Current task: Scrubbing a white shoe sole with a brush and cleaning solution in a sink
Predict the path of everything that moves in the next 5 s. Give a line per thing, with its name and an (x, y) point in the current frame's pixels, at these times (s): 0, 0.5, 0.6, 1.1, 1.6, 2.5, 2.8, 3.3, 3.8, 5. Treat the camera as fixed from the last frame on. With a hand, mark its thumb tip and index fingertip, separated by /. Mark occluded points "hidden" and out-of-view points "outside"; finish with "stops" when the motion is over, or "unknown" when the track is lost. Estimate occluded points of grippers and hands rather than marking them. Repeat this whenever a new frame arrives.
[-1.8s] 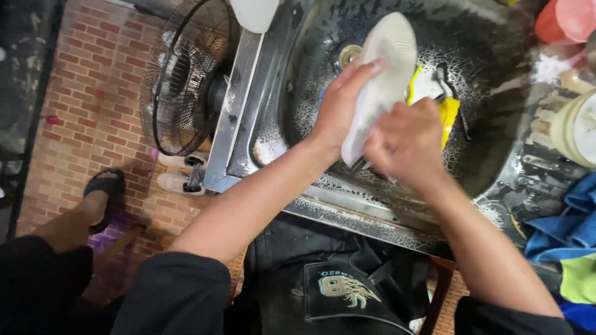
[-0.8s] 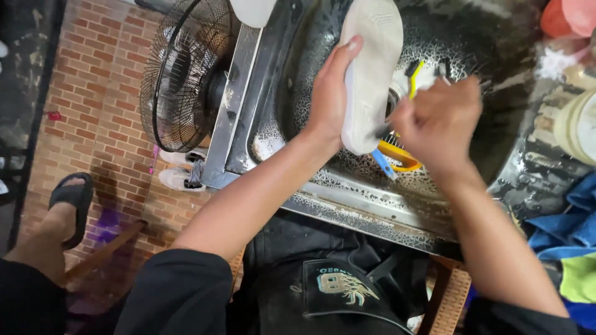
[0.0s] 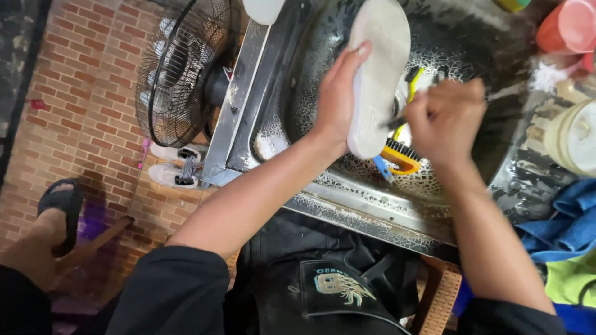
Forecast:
white shoe: (378, 76) (386, 82) (388, 84) (402, 102) (406, 116) (431, 126) (421, 126) (426, 123) (421, 123) (409, 122)
small black scrubbing brush: (397, 123) (403, 113) (381, 138) (451, 74) (451, 89) (467, 86) (444, 99) (468, 87) (478, 76) (451, 95)
left hand: (368, 49)/(381, 51) (379, 56)/(390, 50) (383, 58)/(390, 57) (409, 73)/(418, 70) (402, 88)/(410, 81) (440, 96)/(437, 93) (434, 98)/(427, 91) (430, 98)/(439, 100) (424, 99)/(436, 103) (416, 93)/(431, 92)
right hand: (423, 92)/(424, 130) (432, 82)/(443, 119) (401, 103)/(414, 133) (487, 52)/(495, 86) (492, 62)/(490, 96) (509, 62)/(499, 101) (478, 78)/(471, 108) (509, 59)/(515, 107) (520, 57)/(524, 100) (488, 66)/(484, 112)

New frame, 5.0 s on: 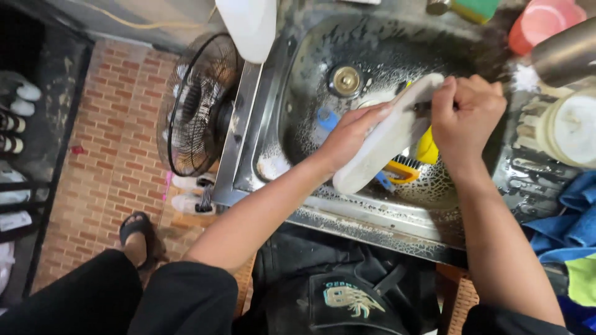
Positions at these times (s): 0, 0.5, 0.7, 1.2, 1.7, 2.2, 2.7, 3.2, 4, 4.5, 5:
small black scrubbing brush: (423, 107) (423, 105) (422, 105) (425, 107) (425, 106) (427, 107) (453, 78) (457, 87) (412, 106) (402, 115) (400, 108)
left hand: (387, 108)/(405, 106) (394, 114)/(404, 111) (388, 119)/(397, 115) (401, 111)/(416, 109) (401, 107)/(414, 113) (401, 118)/(415, 116) (390, 109)/(395, 102) (385, 118)/(395, 86) (393, 134)/(412, 114) (389, 129)/(408, 108) (383, 114)/(401, 98)
right hand: (450, 79)/(455, 119) (449, 78)/(447, 116) (450, 79)/(448, 118) (453, 80)/(450, 119) (453, 79)/(451, 119) (455, 80)/(452, 121) (472, 57)/(460, 66) (477, 63)/(479, 105) (430, 84)/(437, 116) (423, 90)/(428, 127) (426, 83)/(427, 120)

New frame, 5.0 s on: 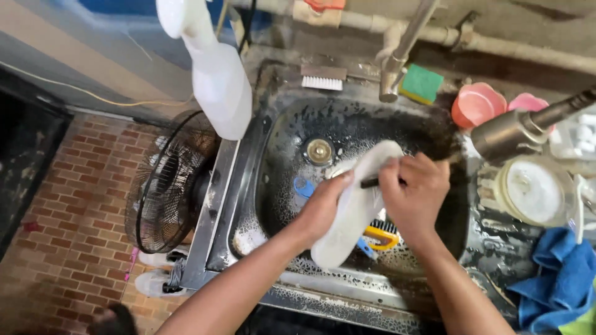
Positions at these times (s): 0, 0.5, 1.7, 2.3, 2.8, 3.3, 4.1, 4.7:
white shoe: (355, 206) (363, 200) (355, 194) (352, 197) (351, 195) (349, 193) (341, 204) (347, 202)
small black scrubbing brush: (370, 183) (373, 171) (381, 164) (365, 201) (386, 184) (382, 176) (338, 209) (370, 180)
left hand: (355, 192)/(370, 176) (367, 170)/(374, 166) (340, 170)/(358, 176) (342, 166)/(362, 172) (335, 161)/(357, 171) (335, 160)/(356, 171) (335, 165)/(351, 177) (347, 166)/(358, 178)
right hand: (390, 162)/(396, 195) (395, 151)/(392, 183) (405, 150)/(404, 174) (382, 176)/(392, 209) (409, 163)/(418, 182) (402, 154)/(413, 183) (347, 179)/(365, 206) (391, 159)/(400, 181)

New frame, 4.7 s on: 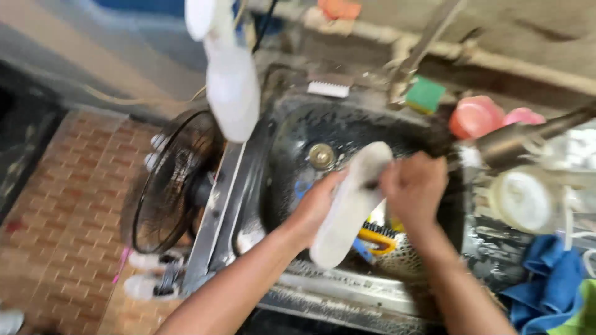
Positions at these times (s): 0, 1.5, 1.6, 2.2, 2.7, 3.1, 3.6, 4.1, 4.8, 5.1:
white shoe: (350, 205) (368, 205) (366, 206) (361, 211) (365, 204) (360, 196) (358, 193) (368, 203) (371, 200) (375, 204)
small black scrubbing brush: (372, 184) (416, 162) (407, 170) (374, 201) (377, 186) (380, 181) (368, 204) (387, 190) (388, 174) (395, 176)
left hand: (351, 170)/(361, 182) (368, 189)/(384, 197) (370, 180)/(388, 187) (364, 184)/(384, 184) (365, 173)/(384, 184) (356, 164)/(372, 179) (353, 162)/(370, 174) (365, 173)/(378, 181) (370, 173)/(386, 190) (374, 183)/(381, 193)
right hand: (393, 165)/(402, 186) (436, 147)/(433, 175) (428, 152)/(424, 179) (391, 177)/(399, 212) (403, 166)/(403, 197) (401, 160)/(403, 188) (384, 177)/(389, 202) (408, 166)/(412, 201) (411, 154)/(403, 187) (417, 155)/(414, 188)

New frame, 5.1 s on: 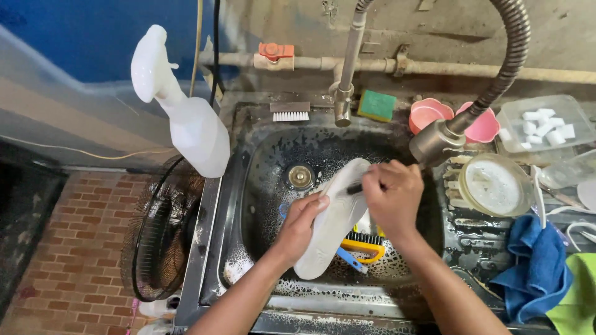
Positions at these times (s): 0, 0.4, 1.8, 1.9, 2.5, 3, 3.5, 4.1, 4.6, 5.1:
white shoe: (334, 219) (338, 217) (342, 220) (342, 222) (343, 219) (316, 205) (339, 192) (412, 189) (355, 192) (286, 200)
small black scrubbing brush: (355, 189) (373, 173) (376, 173) (371, 177) (375, 173) (388, 179) (386, 169) (464, 166) (410, 173) (395, 180)
left hand: (329, 200)/(339, 207) (333, 202)/(347, 215) (335, 206)/(346, 217) (335, 206)/(348, 218) (335, 205)/(346, 217) (312, 188)/(317, 182) (326, 199)/(328, 184) (395, 199)/(398, 177) (333, 190)/(334, 174) (270, 186)/(272, 184)
right hand: (370, 166)/(374, 197) (395, 156)/(396, 184) (396, 157)/(399, 182) (389, 159)/(392, 186) (394, 154)/(397, 181) (368, 161)/(367, 166) (389, 149)/(363, 168) (470, 158)/(452, 185) (418, 166)/(408, 198) (352, 133)/(334, 120)

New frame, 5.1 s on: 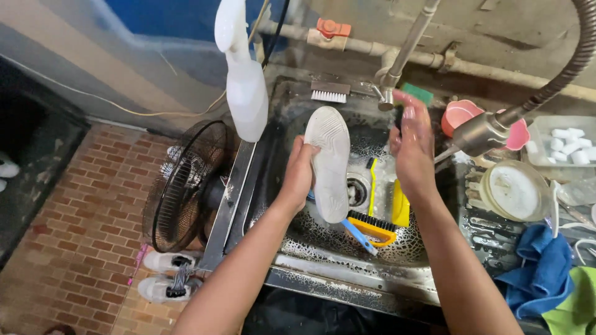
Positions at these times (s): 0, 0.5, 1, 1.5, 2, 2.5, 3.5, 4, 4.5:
white shoe: (329, 165) (329, 167) (355, 168) (358, 186) (360, 175) (358, 182) (353, 187) (355, 190) (357, 192)
small black scrubbing brush: (441, 156) (405, 127) (446, 165) (444, 167) (361, 188) (353, 196) (347, 197) (352, 196) (355, 191)
left hand: (317, 148)/(318, 148) (324, 150)/(324, 134) (352, 148)/(349, 142) (348, 162)/(360, 162) (340, 155)/(351, 153) (343, 159)/(355, 166) (355, 161)/(360, 172) (354, 163)/(362, 173) (352, 166)/(360, 171)
right hand: (410, 107)/(393, 95) (416, 150)/(411, 141) (500, 132)/(498, 129) (466, 136)/(473, 138) (374, 166)/(381, 196) (361, 172)/(373, 203) (361, 175)/(368, 203) (364, 176)/(372, 202) (371, 172)/(376, 199)

